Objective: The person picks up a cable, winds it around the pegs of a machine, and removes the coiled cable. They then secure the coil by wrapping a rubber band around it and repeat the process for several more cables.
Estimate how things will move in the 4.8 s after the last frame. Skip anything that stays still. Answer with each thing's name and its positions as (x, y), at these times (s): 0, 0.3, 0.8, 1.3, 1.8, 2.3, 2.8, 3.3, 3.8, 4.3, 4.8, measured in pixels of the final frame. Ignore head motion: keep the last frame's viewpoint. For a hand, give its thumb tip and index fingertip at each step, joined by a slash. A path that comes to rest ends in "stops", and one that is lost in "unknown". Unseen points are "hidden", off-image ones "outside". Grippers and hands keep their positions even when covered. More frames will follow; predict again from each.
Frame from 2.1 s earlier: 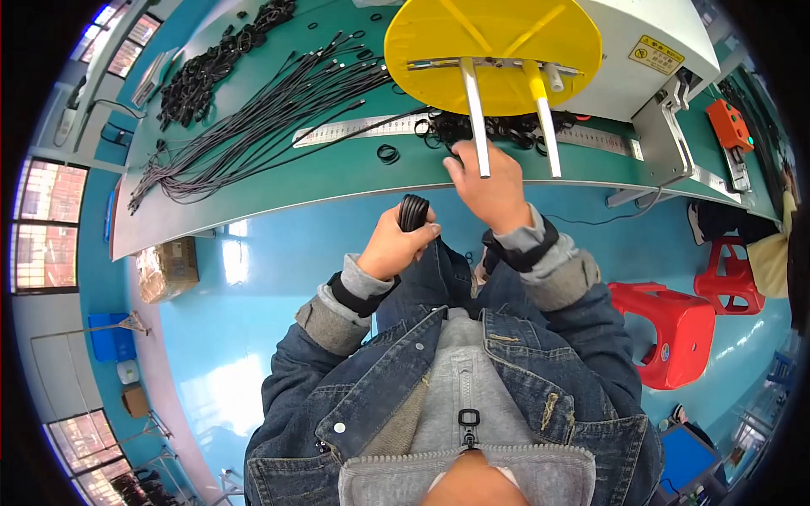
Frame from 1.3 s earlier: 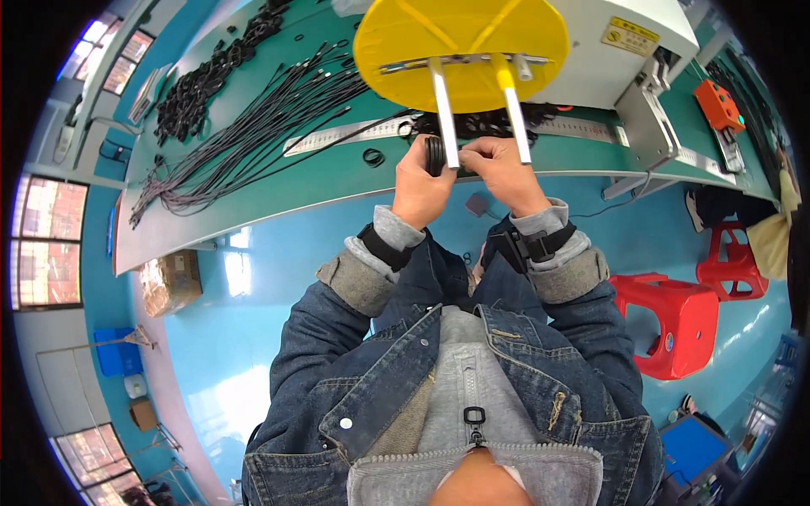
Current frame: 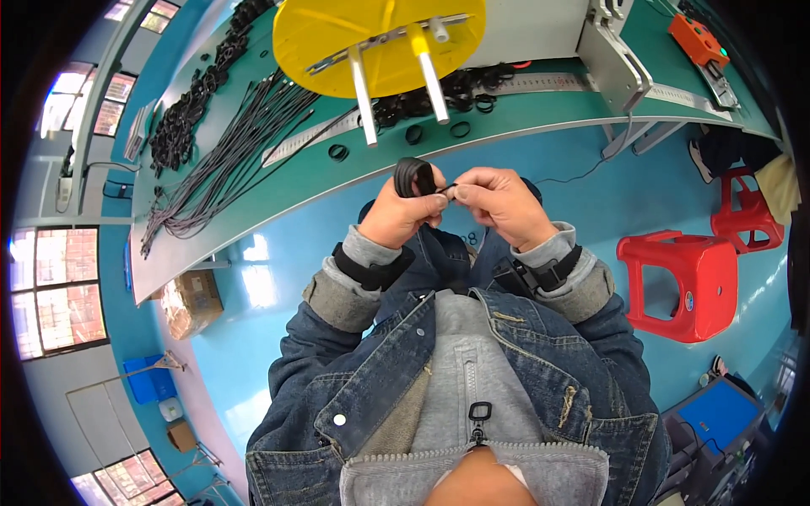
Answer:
black cable: (414, 178) (411, 192) (441, 202) (427, 203) (430, 201) hidden hidden hidden hidden hidden hidden
black rubber band: (448, 191) (447, 206) (445, 226) (428, 216) hidden hidden hidden hidden hidden hidden hidden
black cable: (261, 182) (261, 182) (261, 182) (261, 182) (261, 182) (261, 182) (243, 190) (231, 236) (253, 187) (271, 164) (273, 176)
left hand: (444, 198)/(442, 185) (442, 214)/(435, 200) (455, 225)/(441, 174) (448, 245)/(454, 211) (448, 226)/(452, 215) (164, 158)/(184, 146) (293, 139)/(291, 141) (293, 208)/(293, 188) (348, 106)/(345, 91) (352, 75)/(351, 68) (353, 85)/(351, 72)
right hand: (459, 191)/(452, 200) (448, 211)/(435, 209) (448, 221)/(438, 180) (429, 189)/(445, 183) (411, 195)/(439, 192) (473, 237)/(482, 240) (480, 238)/(485, 241) (493, 183)/(503, 142) (478, 96)/(474, 70) (446, 61)/(452, 49) (496, 115)/(499, 107)

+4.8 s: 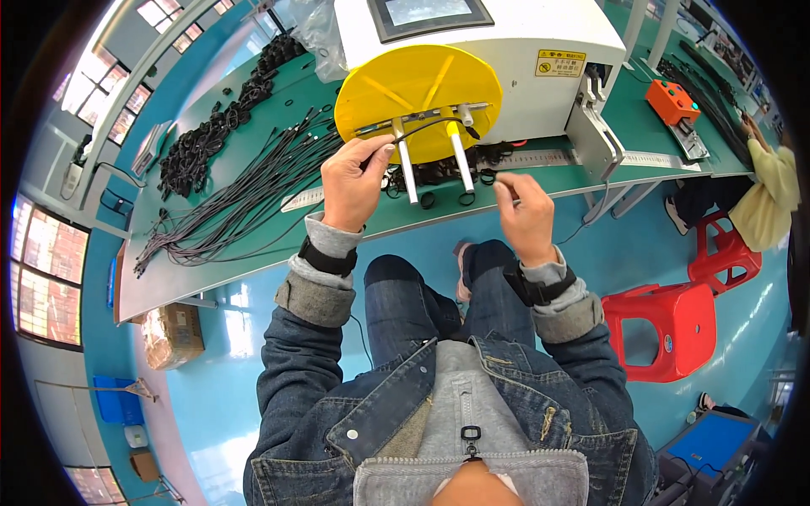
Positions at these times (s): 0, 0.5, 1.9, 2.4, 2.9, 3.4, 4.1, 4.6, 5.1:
black cable: (308, 218) (395, 143) (448, 154) (452, 165) (468, 233) (447, 267) (448, 280) (446, 297) (445, 293)
left hand: (390, 149)/(389, 137) (384, 164)/(380, 143) (429, 177)/(406, 123) (432, 176)/(426, 152) (464, 250)/(446, 233) (440, 259)/(443, 261) (458, 301)/(450, 288) (452, 313)/(445, 301) (453, 317)/(444, 319)
right hand: (499, 186)/(501, 179) (490, 229)/(491, 223) (447, 174)/(482, 118) (437, 188)/(463, 154) (461, 227)/(472, 212) (452, 246)/(455, 234) (445, 283)/(448, 266) (449, 290)/(446, 275) (445, 289)/(440, 275)

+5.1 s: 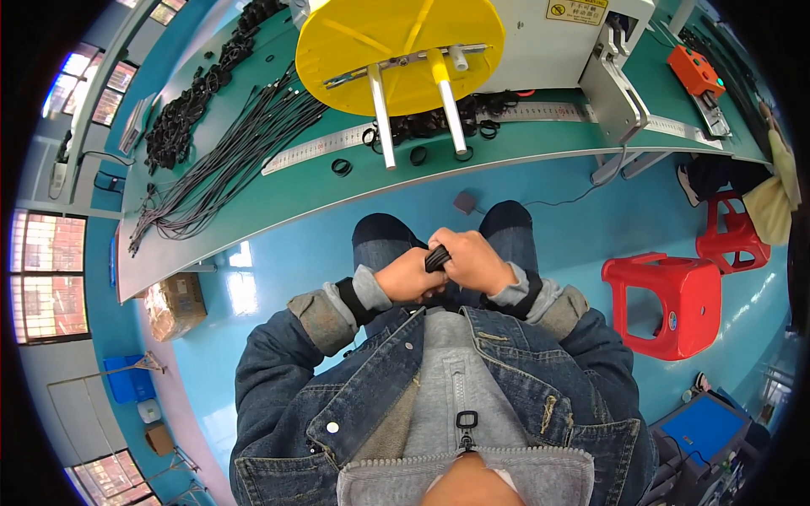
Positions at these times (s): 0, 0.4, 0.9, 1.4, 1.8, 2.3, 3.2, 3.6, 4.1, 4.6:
black cable: (438, 258) (415, 213) (407, 218) (412, 222) (433, 221) (413, 222) (424, 249) (354, 231) hidden hidden
black rubber band: (463, 154) (465, 151) (428, 219) (460, 219) (426, 233) (413, 235) (371, 233) (354, 232) hidden hidden
left hand: (447, 284)/(438, 286) (436, 224)/(442, 223) (433, 230)/(428, 225) (436, 242)/(423, 221) (441, 237)/(426, 205) (445, 254)/(439, 223) (445, 261)/(442, 258) (349, 223)/(372, 233) (191, 159)/(196, 157) (265, 158)/(260, 162)
right hand: (439, 254)/(433, 238) (463, 151)/(464, 138) (432, 214)/(432, 223) (458, 228)/(443, 216) (433, 241)/(425, 192) (451, 199)/(450, 193) (413, 226)/(435, 220) (459, 212)/(468, 229) (457, 254)/(466, 258) (460, 255)/(470, 259)

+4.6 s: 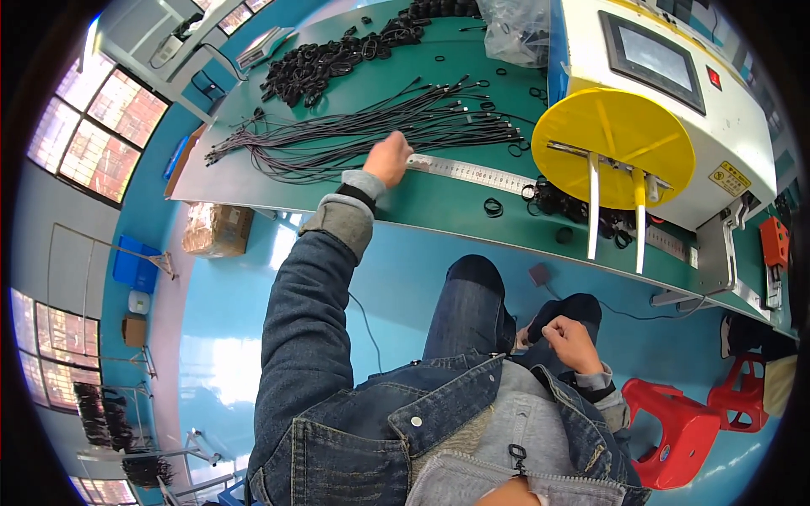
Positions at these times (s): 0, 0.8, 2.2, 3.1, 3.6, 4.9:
black cable: (342, 167) (488, 226) (606, 195) (633, 231) (616, 217) (559, 307)
left hand: (413, 151)/(405, 152) (605, 228)/(612, 216) (565, 203)/(575, 179) (610, 239)/(640, 207) (600, 225)/(612, 164) (553, 270)/(552, 276)
right hand: (546, 329)/(550, 335) (651, 267)/(668, 254) (606, 303)/(608, 300) (619, 263)/(630, 257) (606, 239)/(658, 195) (564, 291)/(577, 281)

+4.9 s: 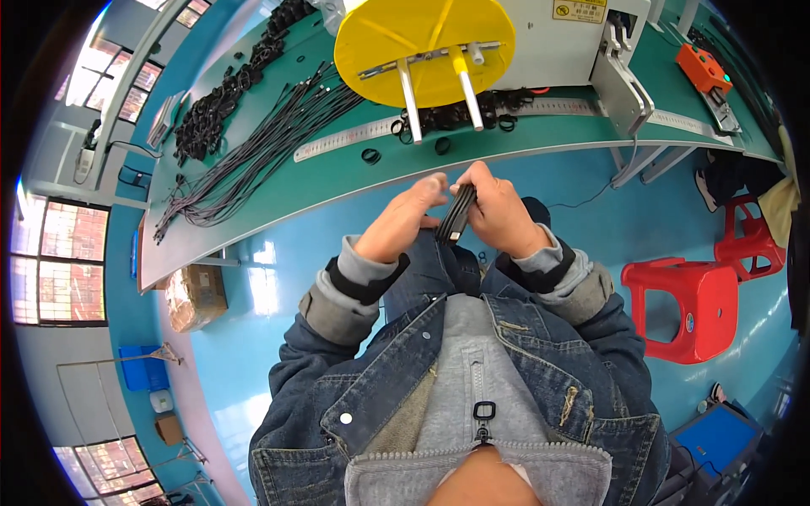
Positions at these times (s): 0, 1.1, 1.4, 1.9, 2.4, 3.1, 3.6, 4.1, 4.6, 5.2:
black cable: (457, 213) (449, 245) (450, 244) (439, 238) (376, 202) (397, 185) (413, 191) (443, 205) (435, 204) (448, 218)
left hand: (430, 181)/(440, 188) (468, 258)/(464, 249) (455, 249)/(453, 237) (456, 256)/(456, 251) (398, 200)/(400, 204) (425, 190)/(427, 188) (440, 199)/(437, 192) (459, 220)/(456, 209) (458, 227)/(454, 197) (470, 228)/(460, 218)
right hand: (455, 196)/(462, 180) (455, 237)/(458, 230) (454, 235)/(460, 230) (451, 239)/(451, 229) (403, 140)/(401, 134) (450, 210)/(444, 218) (460, 198)/(450, 203) (451, 206)/(441, 175) (448, 188)/(450, 178) (422, 219)/(454, 213)

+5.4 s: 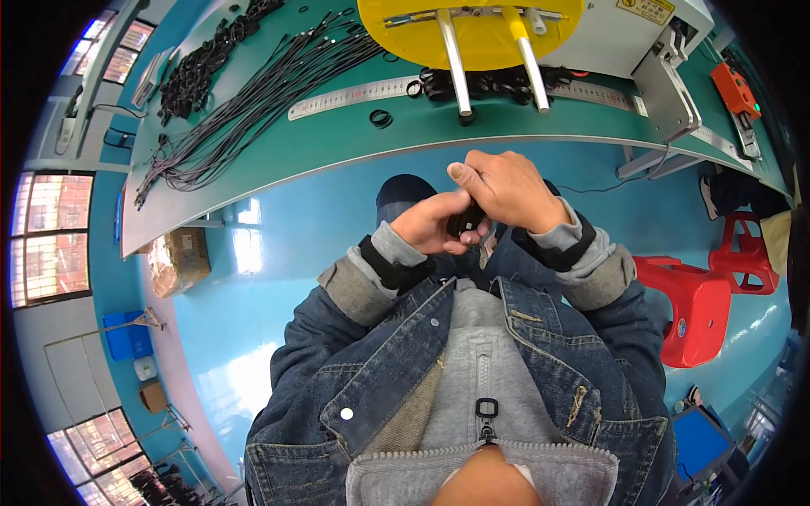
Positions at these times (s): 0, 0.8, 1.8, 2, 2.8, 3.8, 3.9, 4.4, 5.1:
black cable: (466, 219) (446, 207) (453, 207) (455, 208) (221, 101) hidden hidden hidden hidden
black cable: hidden hidden hidden hidden hidden (170, 92) (142, 123) (180, 242) (285, 189)
left hand: (474, 210)/(485, 214) (453, 192)/(466, 212) (459, 185)/(458, 222) (462, 193)/(464, 224) (225, 106)/(239, 104) (176, 92)/(172, 86) (146, 123)/(144, 118) (178, 242)/(172, 235) (261, 198)/(273, 178)
right hand: (454, 168)/(477, 179) (466, 197)/(470, 186) (470, 198)/(467, 187) (467, 200)/(468, 191) (475, 219)/(481, 214) (496, 210)/(500, 204) (500, 203)/(500, 194) (334, 123)/(319, 68) (297, 224)/(286, 207)

